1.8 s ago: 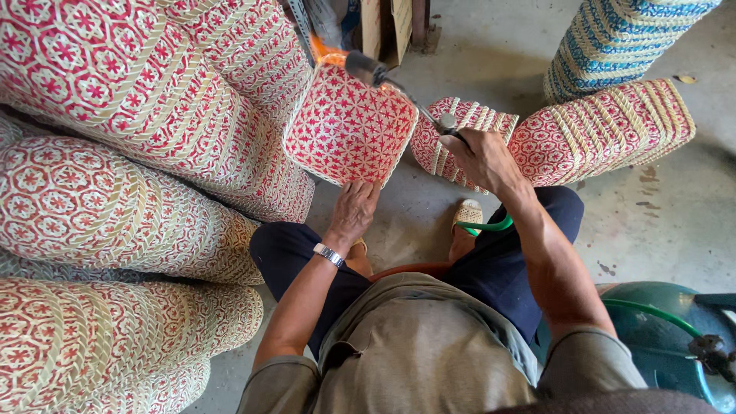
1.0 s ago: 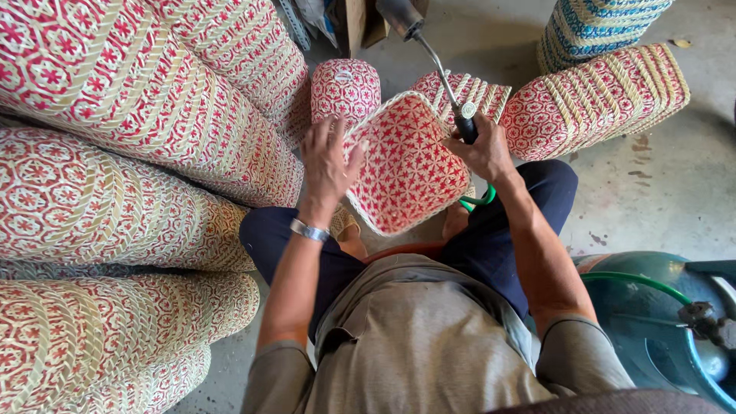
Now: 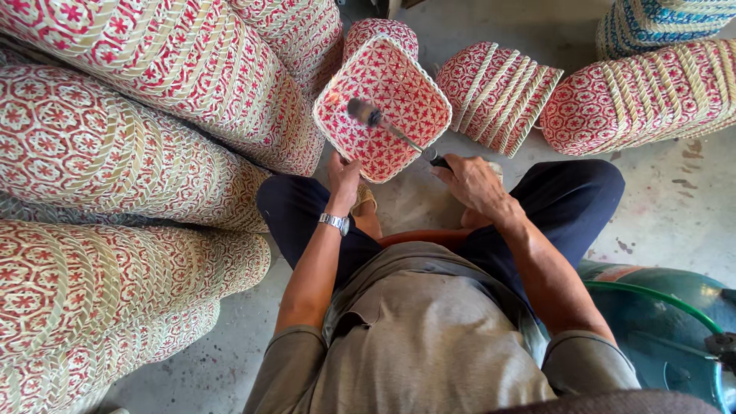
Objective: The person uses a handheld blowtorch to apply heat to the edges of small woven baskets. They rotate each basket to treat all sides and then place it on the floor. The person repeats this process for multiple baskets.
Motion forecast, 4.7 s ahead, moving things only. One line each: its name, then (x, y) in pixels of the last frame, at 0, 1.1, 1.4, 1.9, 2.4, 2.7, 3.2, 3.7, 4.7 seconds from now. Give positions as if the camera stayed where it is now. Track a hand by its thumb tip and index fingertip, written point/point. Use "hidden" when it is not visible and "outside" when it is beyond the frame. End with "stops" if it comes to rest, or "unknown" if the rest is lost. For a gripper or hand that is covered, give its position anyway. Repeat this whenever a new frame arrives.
handheld gas blowtorch: (412, 143) (413, 129) (406, 152) (423, 146) (436, 132) (440, 149) (484, 125) (451, 134) (504, 71)
red patterned woven basket: (382, 109) (371, 95) (364, 88) (342, 71) (345, 75) (351, 80) (367, 91) (394, 102) (437, 131)
left hand: (360, 159)/(356, 150) (362, 151)/(349, 134) (356, 144)/(340, 126) (340, 131)/(323, 117) (346, 136)/(328, 123) (350, 138)/(324, 124) (338, 134)/(323, 115) (362, 138)/(350, 121) (409, 147)/(408, 133)
right hand: (433, 170)/(445, 167) (426, 156)/(440, 160) (429, 167)/(444, 173) (448, 170)/(459, 171) (458, 165)/(468, 162) (466, 173)/(472, 173) (499, 156)/(504, 171) (476, 154)/(479, 153) (502, 103)/(506, 122)

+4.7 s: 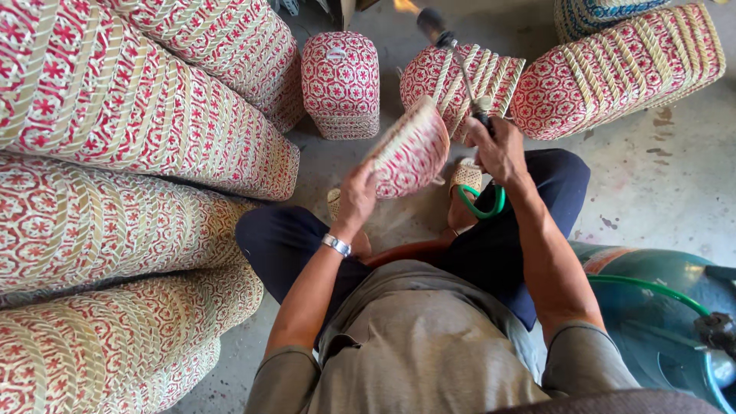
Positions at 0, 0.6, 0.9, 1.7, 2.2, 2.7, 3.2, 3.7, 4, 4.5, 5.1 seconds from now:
handheld gas blowtorch: (468, 86) (479, 50) (458, 55) (452, 59) (459, 53) (492, 38) (487, 43) (503, 35) (503, 36) (502, 34) (507, 67)
red patterned woven basket: (408, 149) (335, 70) (330, 75) (329, 66) (327, 69) (330, 62) stops
short stack of nested red woven baskets: (460, 90) (460, 90) (460, 90) (460, 90) (460, 90) (460, 90) (446, 93) (427, 106) (430, 109) (407, 153) (389, 192)
left hand: (381, 172)/(379, 156) (297, 91)/(304, 83) (296, 84)/(278, 86) (307, 43)/(310, 43) (323, 61)/(303, 45) (445, 125)/(440, 98) (491, 147)/(495, 136) (418, 175)/(415, 158) (421, 138)/(423, 140) (397, 174)/(399, 176) (386, 205)/(385, 210)
right hand: (469, 122)/(477, 139) (471, 93)/(477, 108) (456, 102)/(469, 112) (449, 102)/(466, 106) (455, 95)/(471, 104) (476, 84)/(484, 89) (480, 88)/(490, 92) (492, 77)/(499, 81) (491, 79)/(499, 82) (487, 84)/(499, 88) (482, 110)/(485, 117)

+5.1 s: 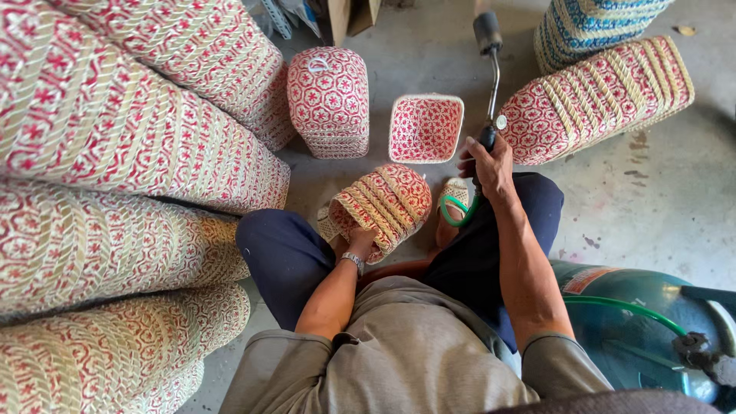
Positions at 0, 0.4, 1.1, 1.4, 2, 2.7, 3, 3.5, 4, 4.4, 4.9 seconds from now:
handheld gas blowtorch: (493, 99) (485, 108) (485, 107) (485, 104) (478, 109) (504, 115) (491, 106) (449, 106) (481, 106) (438, 105) (426, 112)
short stack of nested red woven baskets: (383, 210) (389, 225) (392, 226) (392, 226) (397, 232) (409, 228) (412, 196) (393, 158) (395, 163) (398, 167) (395, 172)
left hand: (380, 223)/(379, 228) (384, 234)/(377, 237) (384, 235)/(370, 240) (384, 233)/(371, 239) (382, 227)/(385, 230) (388, 220)/(388, 226) (383, 205)/(382, 205) (381, 174)/(377, 159) (378, 175)/(378, 165) (394, 160)/(397, 160) (395, 163)/(400, 173)
right hand: (470, 139)/(473, 145) (466, 149)/(475, 157) (464, 152)/(471, 164) (464, 151)/(472, 165) (460, 154)/(466, 156) (469, 157)/(476, 175) (463, 163)/(464, 163) (421, 156)/(453, 150) (454, 141)/(473, 146) (412, 169)/(447, 156) (407, 166)/(445, 157)

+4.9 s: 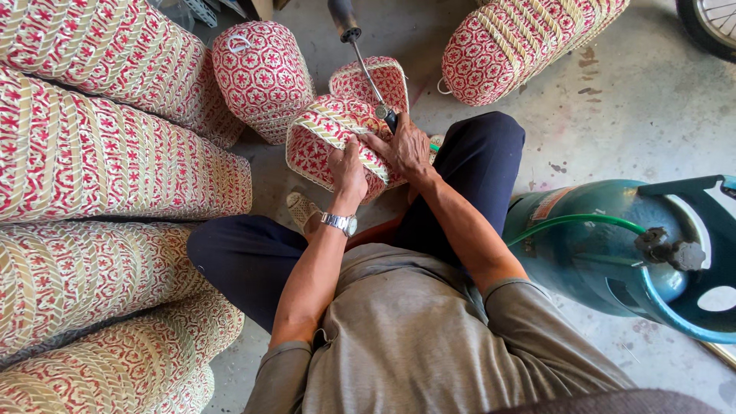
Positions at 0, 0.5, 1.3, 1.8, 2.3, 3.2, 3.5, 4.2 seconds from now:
handheld gas blowtorch: (369, 78) (381, 63) (405, 69) (363, 115) (376, 112) (372, 124) (350, 164) (367, 121)
short stack of nested red woven baskets: (343, 144) (367, 152) (376, 190) stops
red patterned woven basket: hidden (343, 153) (252, 136) (213, 136) (189, 136) (142, 110) (145, 101) (162, 100)
left hand: (352, 138)/(359, 147) (376, 168)/(376, 169) (246, 156)/(248, 151) (136, 153)/(159, 179) (94, 168)/(124, 191) (89, 179)/(104, 133) (109, 177)/(125, 129) (97, 169)/(113, 147)
right hand: (363, 138)/(400, 121) (370, 121)/(402, 110) (417, 114)/(424, 127) (405, 149)/(414, 138) (414, 147)/(433, 140) (408, 153)/(426, 150) (393, 180)/(413, 169) (408, 158)/(425, 157)

